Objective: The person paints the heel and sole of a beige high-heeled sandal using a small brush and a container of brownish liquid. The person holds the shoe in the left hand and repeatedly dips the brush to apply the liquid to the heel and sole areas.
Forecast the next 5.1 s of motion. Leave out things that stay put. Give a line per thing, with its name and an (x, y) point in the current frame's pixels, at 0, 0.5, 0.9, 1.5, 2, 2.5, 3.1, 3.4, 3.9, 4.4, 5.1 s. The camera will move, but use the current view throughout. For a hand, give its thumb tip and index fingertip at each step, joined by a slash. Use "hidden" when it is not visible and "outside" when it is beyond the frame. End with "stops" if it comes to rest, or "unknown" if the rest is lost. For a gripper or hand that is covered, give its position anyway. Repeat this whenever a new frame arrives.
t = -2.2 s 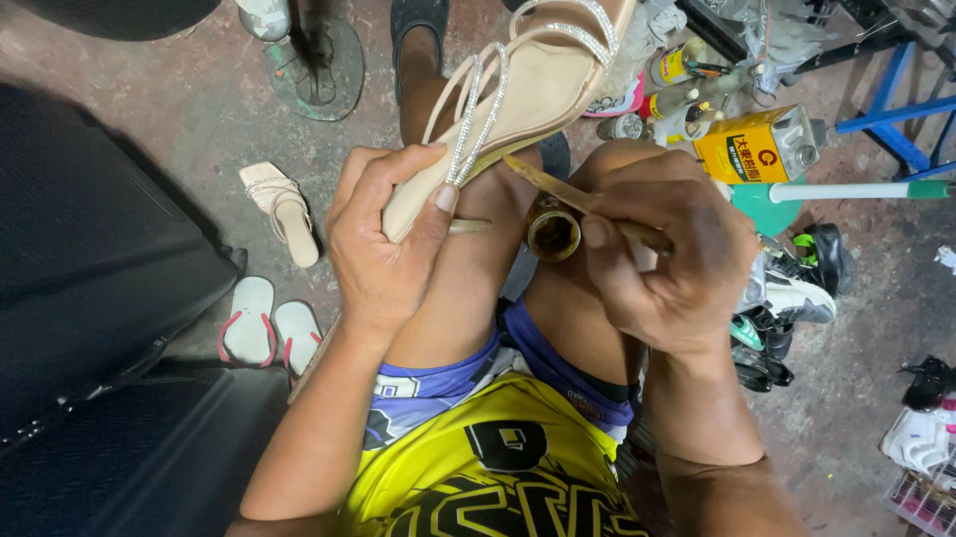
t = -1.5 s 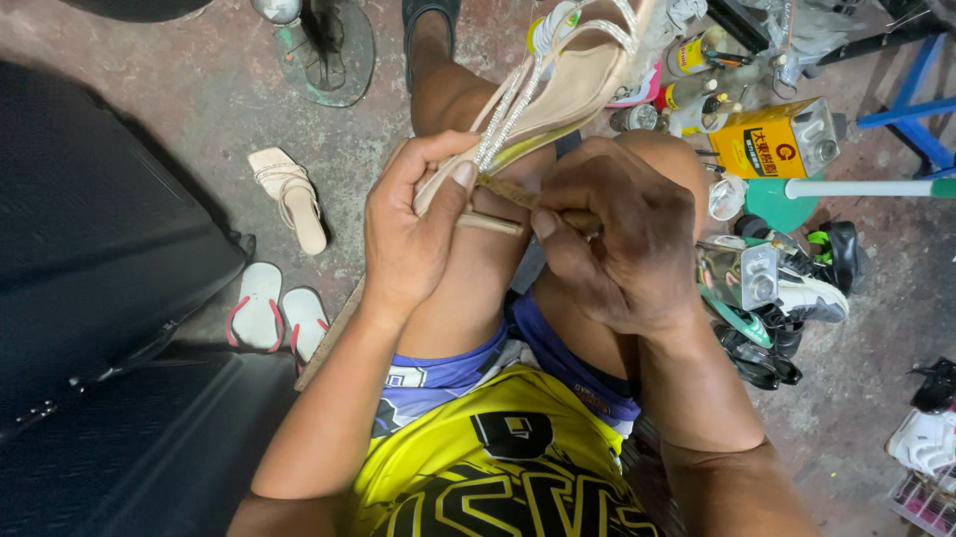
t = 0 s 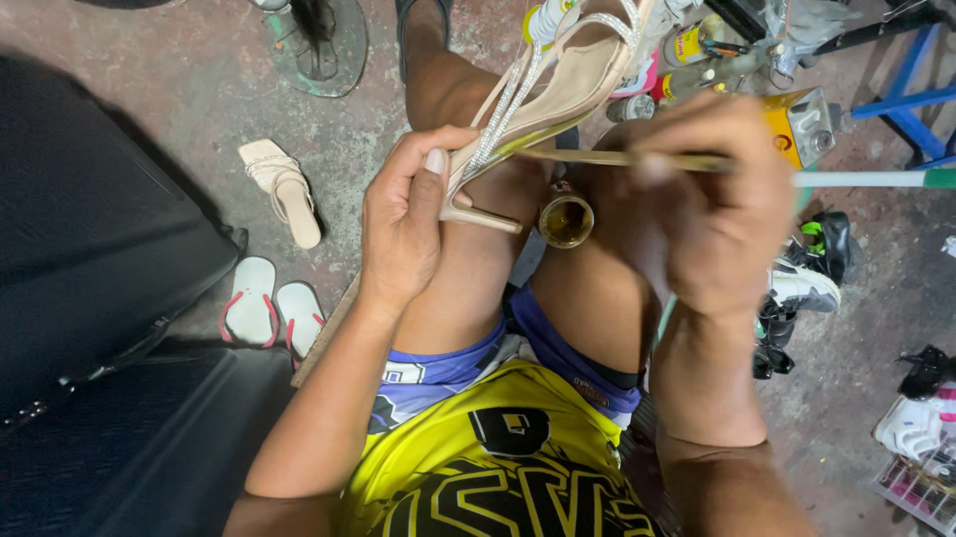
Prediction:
beige high-heeled sandal with rhinestone straps: (541, 95) (512, 113) (521, 120) (547, 109) (536, 109) (549, 111) (538, 106) (543, 108) stops
thin wooden brush stick: (624, 158) (615, 227) (607, 229) (690, 207) (740, 196) (686, 264) (671, 161) (608, 147) (570, 163) (573, 160) (590, 160)
left hand: (438, 154)/(469, 139) (413, 147)/(458, 139) (428, 155)/(461, 147) (472, 169)/(474, 143) (461, 166)/(467, 146) (472, 169)/(476, 146) (462, 162)/(469, 144) (469, 165)/(474, 143) (478, 171)/(479, 146) (476, 168)/(477, 146) (471, 166)/(477, 144)
right hand: (649, 151)/(658, 160) (605, 229)/(609, 212) (606, 230)/(617, 222) (751, 196)/(748, 192) (806, 189)/(795, 178) (751, 247)/(739, 246) (716, 147)/(718, 149) (622, 139)/(631, 146) (580, 166)/(603, 163) (569, 166)/(576, 154) (595, 158)/(602, 163)

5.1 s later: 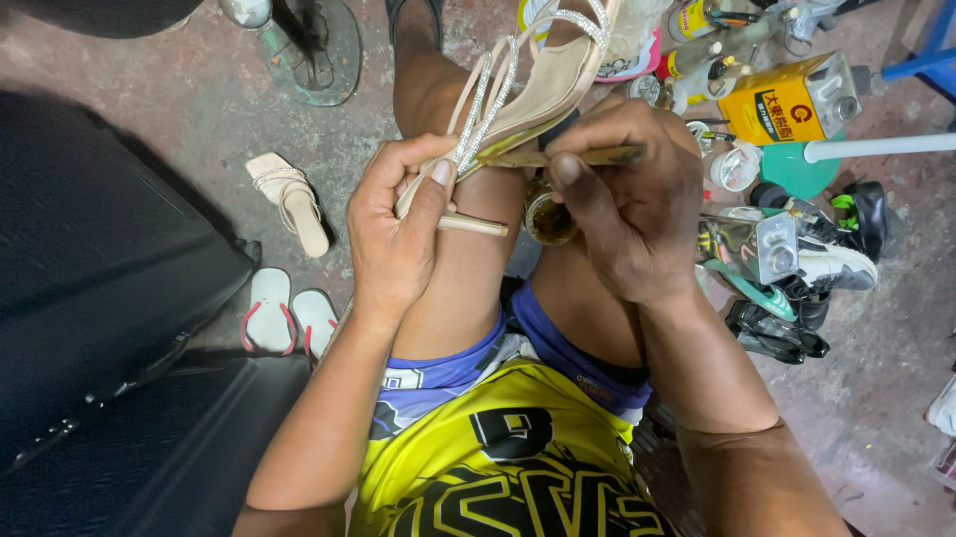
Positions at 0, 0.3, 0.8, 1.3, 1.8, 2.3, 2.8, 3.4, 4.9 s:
thin wooden brush stick: (556, 158) (525, 174) (530, 161) (527, 169) (550, 159) (557, 159) (530, 171) (523, 189) (579, 170)
left hand: (446, 171)/(451, 148) (435, 170)/(449, 147) (422, 168)/(445, 146) (426, 166)/(450, 147) (426, 167)/(453, 148) (453, 173)/(454, 155) (444, 167)/(453, 151) (418, 166)/(450, 153) (429, 161)/(450, 147)
right hand: (559, 156)/(570, 160) (536, 170)/(538, 168) (549, 151)/(549, 154) (540, 166)/(543, 167) (546, 155)/(555, 154) (550, 159)/(560, 161) (532, 172)/(539, 169) (516, 186)/(524, 180) (597, 174)/(604, 162)

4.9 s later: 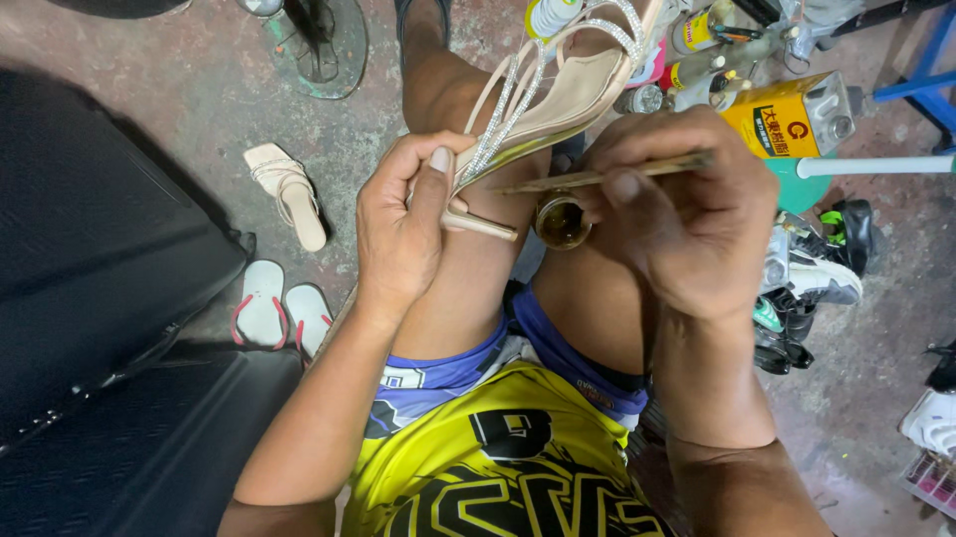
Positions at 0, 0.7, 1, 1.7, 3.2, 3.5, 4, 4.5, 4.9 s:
beige high-heeled sandal with rhinestone straps: (547, 101) (550, 108) (555, 106) (515, 109) (540, 104) (545, 104) (547, 110) (516, 105) (533, 104)
thin wooden brush stick: (603, 176) (591, 148) (636, 148) (656, 224) (567, 142) (566, 141) (656, 153) (669, 175) (678, 191)
left hand: (445, 159)/(466, 146) (452, 162)/(471, 146) (459, 164)/(473, 146) (413, 142)/(456, 141) (443, 152)/(469, 143) (447, 156)/(468, 141) (461, 167)/(469, 145) (416, 135)/(456, 135) (430, 139)/(464, 139)
right hand: (621, 180)/(629, 168) (598, 139)/(615, 145) (635, 141)/(657, 147) (638, 225)/(638, 216) (574, 137)/(586, 136) (573, 132)/(587, 138) (651, 156)/(664, 158) (567, 237)/(570, 223) (698, 188)/(695, 177)

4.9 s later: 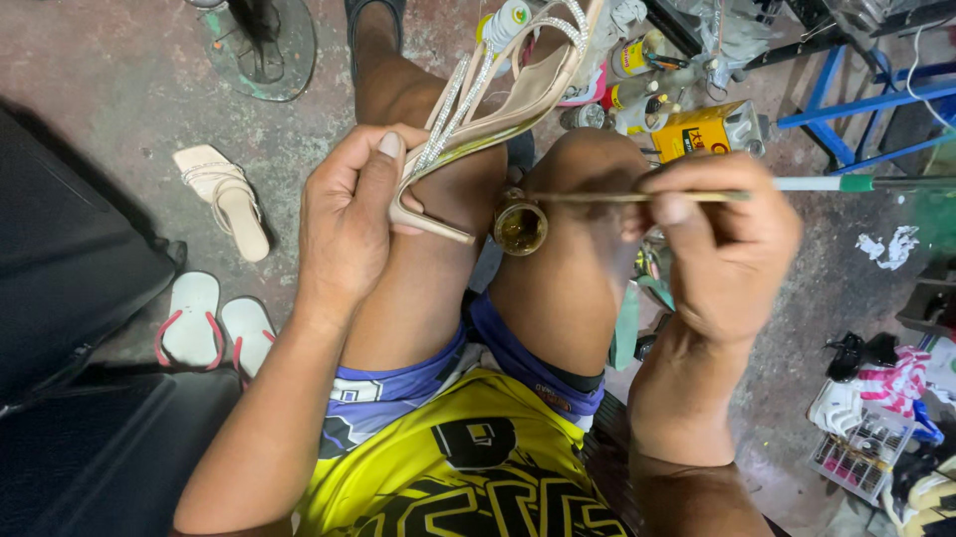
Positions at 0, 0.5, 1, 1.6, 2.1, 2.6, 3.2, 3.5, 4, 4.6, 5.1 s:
beige high-heeled sandal with rhinestone straps: (496, 110) (506, 108) (507, 113) (502, 111) (506, 115) (514, 117) (512, 111) (512, 113) (505, 115) (512, 112) (516, 115)
thin wooden brush stick: (633, 197) (593, 148) (607, 158) (583, 156) (576, 231) (590, 225) (589, 162) (606, 166) (530, 193) (607, 173) (617, 173)
left hand: (393, 140)/(426, 142) (411, 155)/(429, 145) (421, 161)/(430, 144) (418, 158)/(429, 144) (405, 154)/(429, 144) (414, 160)/(434, 146) (414, 159)/(429, 146) (421, 163)/(431, 147) (398, 154)/(428, 145) (409, 160)/(431, 145) (415, 160)/(434, 144)
right hand: (652, 194)/(649, 184) (604, 140)/(615, 141) (612, 151)/(623, 154) (581, 152)/(595, 152) (561, 228)/(568, 220) (602, 220)/(596, 217) (599, 157)/(610, 156) (601, 161)/(614, 160) (528, 190)/(537, 184) (606, 172)/(616, 172) (620, 178)/(630, 177)

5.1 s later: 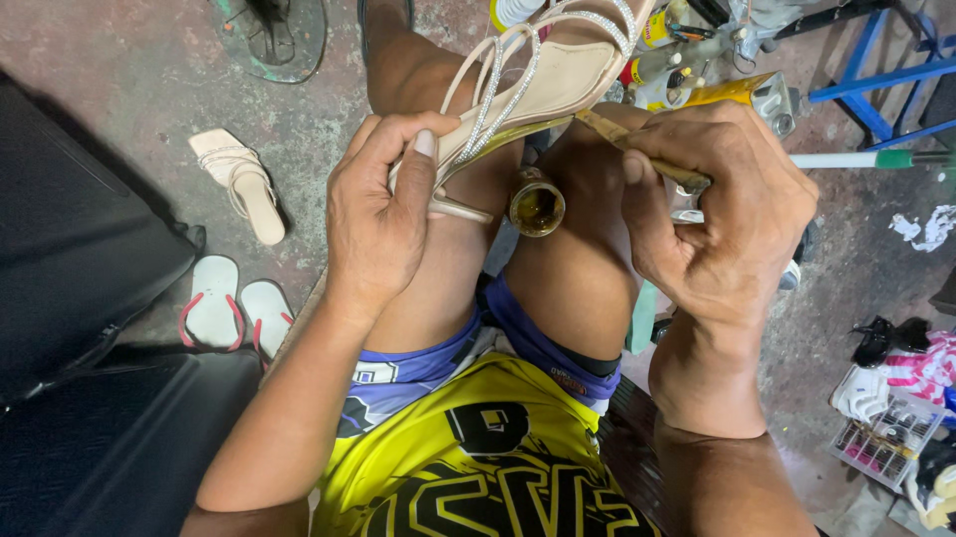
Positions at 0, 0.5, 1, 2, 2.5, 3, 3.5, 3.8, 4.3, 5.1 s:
beige high-heeled sandal with rhinestone straps: (532, 90) (530, 88) (533, 90) (530, 87) (527, 85) (532, 87) (526, 94) (526, 93) (499, 97) (266, 72)
thin wooden brush stick: (639, 149) (596, 184) (619, 159) (757, 203) (649, 154) (659, 149) (581, 161) (551, 178) (658, 191) (710, 129)
left hand: (426, 139)/(446, 122) (420, 138)/(442, 123) (425, 138)/(444, 123) (420, 139)/(442, 124) (423, 138)/(442, 123) (425, 138)/(444, 122) (411, 129)/(443, 124) (406, 133)/(448, 128) (362, 124)/(432, 125) (366, 168)/(415, 179)
right hand: (643, 154)/(653, 154) (598, 188)/(614, 178) (628, 173)/(638, 164) (773, 208)/(763, 188) (645, 150)/(659, 147) (659, 148)/(670, 146) (573, 154)/(592, 154) (548, 179)/(562, 164) (700, 212)/(697, 194) (655, 214)/(641, 154)

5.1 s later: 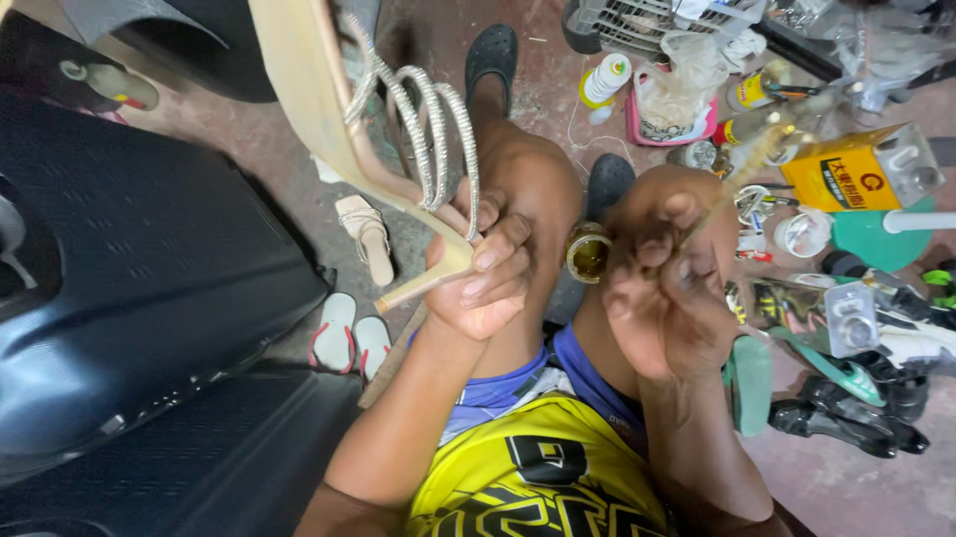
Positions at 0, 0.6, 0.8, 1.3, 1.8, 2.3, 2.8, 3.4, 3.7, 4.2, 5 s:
beige high-heeled sandal with rhinestone straps: (381, 161) (288, 297) (298, 298) (279, 335) (379, 388) (432, 352) (475, 300) (409, 260) (413, 267) stops
thin wooden brush stick: (732, 185) (482, 380) (429, 374) (471, 346) (504, 324) (590, 244) (585, 189) (715, 222) (699, 288) (633, 263) hidden
left hand: (442, 222)/(476, 229) (445, 193)/(454, 256) (453, 202)/(458, 265) (428, 205)/(438, 260) (411, 200)/(441, 212) (416, 246)/(461, 221) (490, 262)/(470, 213) (325, 206)/(336, 173) (323, 228)/(343, 202) (397, 283)/(348, 211) (410, 295)/(352, 203)
right hand: (686, 260)/(671, 209) (522, 343)/(489, 304) (481, 339)/(444, 298) (511, 337)/(498, 322) (463, 324)/(504, 330) (507, 310)/(554, 305) (523, 263)/(577, 252) (738, 264)/(747, 236) (699, 325)/(696, 288) (632, 259)/(638, 254) (851, 240)/(811, 247)

